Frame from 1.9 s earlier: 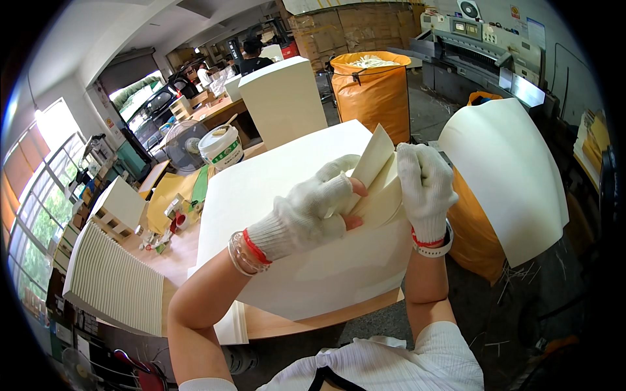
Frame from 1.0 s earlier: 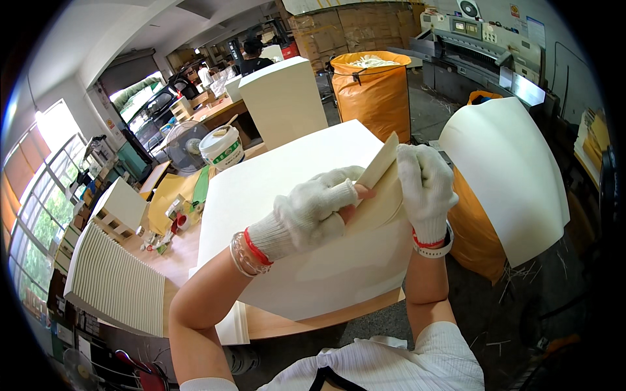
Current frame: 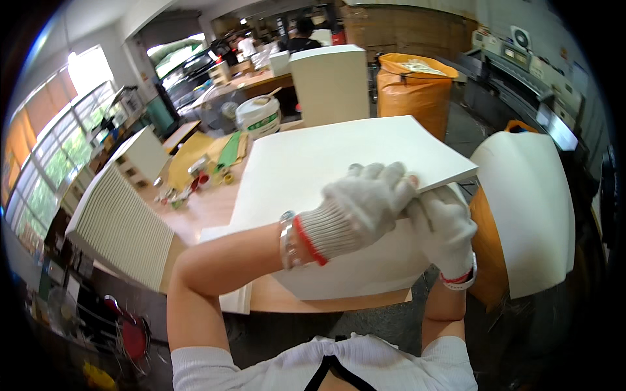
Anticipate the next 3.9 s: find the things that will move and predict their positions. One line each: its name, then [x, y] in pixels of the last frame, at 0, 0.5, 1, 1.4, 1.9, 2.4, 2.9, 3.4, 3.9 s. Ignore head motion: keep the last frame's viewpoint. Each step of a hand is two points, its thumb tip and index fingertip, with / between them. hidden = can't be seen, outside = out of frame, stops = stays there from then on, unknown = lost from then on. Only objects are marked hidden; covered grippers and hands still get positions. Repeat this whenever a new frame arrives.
batch of white paper sheets: [337, 164] [202, 124] [157, 191] [227, 251] [235, 265] [232, 268] [230, 281] stops
left hand: [401, 203]/[408, 177] [138, 107]/[132, 89] [180, 227]/[162, 218] [224, 267]/[217, 254] [208, 308]/[206, 302] [205, 310]/[204, 305] [180, 289]/[172, 276] [297, 214]/[316, 199] [391, 197]/[396, 193]
right hand: [412, 209]/[413, 192] [246, 249]/[240, 230] [215, 276]/[218, 244] [254, 285]/[256, 276] [256, 316]/[257, 296] [255, 315]/[254, 300] [268, 304]/[267, 293] [471, 199]/[472, 193] [438, 161]/[443, 152]

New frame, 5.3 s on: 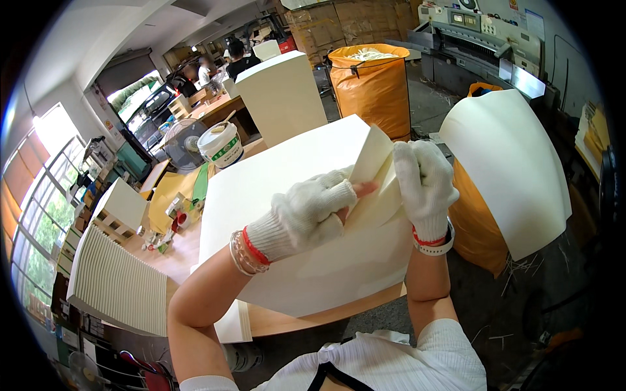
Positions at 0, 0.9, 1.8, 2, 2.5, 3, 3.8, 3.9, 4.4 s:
batch of white paper sheets: [298, 181] [299, 181] [298, 181] [299, 181] [299, 181] [298, 181] [299, 180] [295, 178] [268, 167]
left hand: [342, 225]/[356, 200] [352, 220]/[367, 186] [355, 221]/[369, 190] [352, 216]/[362, 193] [351, 216]/[363, 197] [353, 221]/[363, 193] [347, 218]/[363, 194] [345, 213]/[359, 179] [269, 150]/[270, 137]
right hand: [399, 157]/[398, 145] [399, 154]/[402, 155] [399, 149]/[405, 162] [401, 152]/[405, 161] [401, 152]/[405, 162] [403, 155]/[403, 154] [410, 161]/[412, 157] [386, 198]/[384, 186] [292, 262]/[284, 247]

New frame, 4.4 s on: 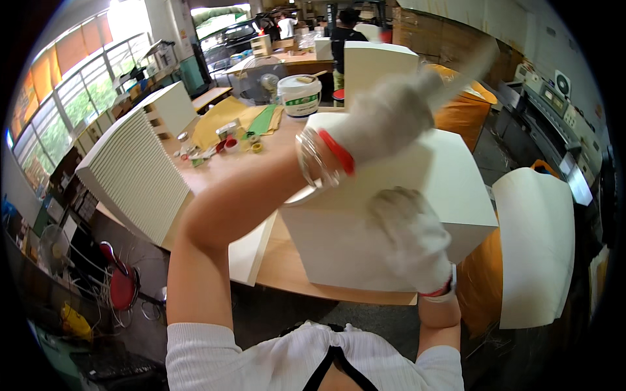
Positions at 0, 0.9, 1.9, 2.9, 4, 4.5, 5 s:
batch of white paper sheets: [381, 132] [211, 143] [215, 232] [306, 255] stops
batch of white paper sheets: [401, 176] [401, 176] [401, 176] [401, 176] [398, 159] stops
left hand: [410, 119]/[415, 109] [238, 182]/[227, 173] [198, 269]/[200, 263] [186, 228]/[181, 216] [436, 204]/[433, 199] [439, 218]/[444, 191] [434, 214]/[451, 198]
right hand: [381, 222]/[383, 206] [265, 240]/[263, 227] [254, 286]/[257, 271] [318, 263]/[315, 254] [485, 182]/[490, 170] [490, 181]/[492, 175] [489, 184]/[498, 171]

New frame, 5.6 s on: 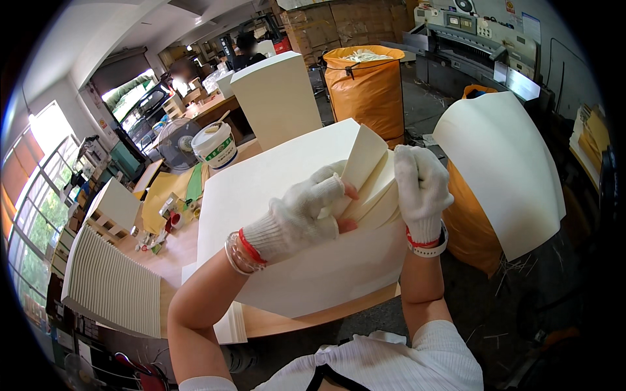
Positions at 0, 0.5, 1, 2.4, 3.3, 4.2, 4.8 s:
batch of white paper sheets: [293, 181] [293, 181] [294, 182] [294, 182] [295, 182] [269, 165] [95, 230]
left hand: [347, 225]/[355, 198] [344, 224]/[354, 204] [341, 221]/[356, 202] [340, 218]/[360, 202] [349, 227]/[356, 203] [272, 166]/[277, 138] [92, 242]/[78, 234]
right hand: [395, 160]/[396, 149] [396, 161]/[394, 148] [397, 156]/[395, 152] [397, 161]/[396, 155] [400, 154]/[399, 162] [292, 265]/[281, 247] [192, 310]/[178, 284]

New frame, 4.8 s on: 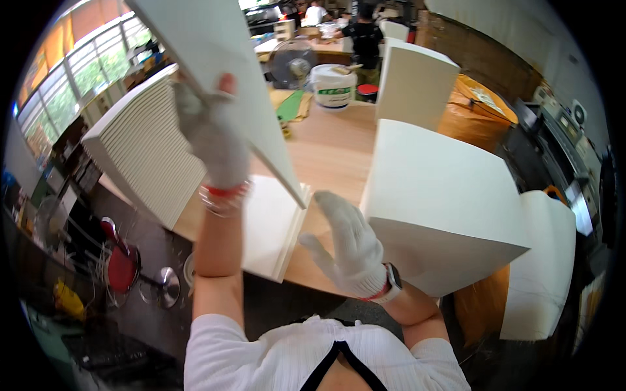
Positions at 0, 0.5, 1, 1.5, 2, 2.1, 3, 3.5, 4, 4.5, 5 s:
batch of white paper sheets: [220, 73] [256, 200] [253, 223] [252, 224] [252, 224] [283, 256] stops
batch of white paper sheets: [445, 184] [445, 184] [445, 184] [445, 184] [445, 184] [445, 184] [446, 169] stops
left hand: [226, 80]/[207, 59] [276, 212]/[271, 195] [219, 259]/[218, 253] [219, 257]/[217, 253] [215, 260]/[214, 251] [212, 258]/[210, 246] [478, 218]/[485, 212] [488, 228]/[489, 213] [479, 230]/[496, 218] [481, 227]/[498, 217] [486, 223]/[500, 219]
right hand: [307, 232]/[324, 196] [287, 250]/[291, 238] [280, 285]/[288, 263] [281, 282]/[287, 263] [283, 285]/[286, 264] [290, 288]/[293, 271] [522, 209]/[528, 222] [533, 203]/[530, 202] [533, 204]/[528, 206] [532, 204]/[528, 206] [533, 203]/[527, 216]

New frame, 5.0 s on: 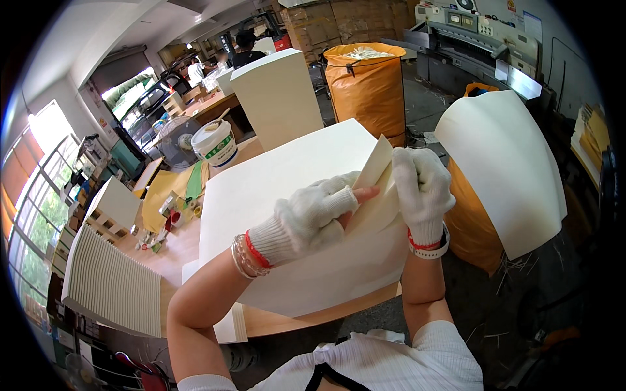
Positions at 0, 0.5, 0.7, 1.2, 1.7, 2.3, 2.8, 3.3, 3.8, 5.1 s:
batch of white paper sheets: [295, 183] [295, 184] [297, 184] [296, 184] [296, 184] [296, 184] [296, 184] [292, 184] [280, 175] [215, 291]
left hand: [345, 220]/[362, 204] [343, 221]/[364, 205] [348, 221]/[366, 203] [351, 228]/[364, 203] [354, 230]/[367, 206] [353, 225]/[359, 205] [349, 228]/[361, 207] [343, 216]/[364, 181] [280, 164]/[289, 137] [195, 317]/[189, 308]
right hand: [400, 153]/[405, 171] [398, 154]/[405, 172] [400, 152]/[407, 172] [400, 152]/[407, 172] [400, 153]/[406, 170] [401, 152]/[407, 172] [401, 153]/[409, 175] [404, 183]/[404, 173] [306, 256]/[298, 239] [238, 313]/[242, 301]

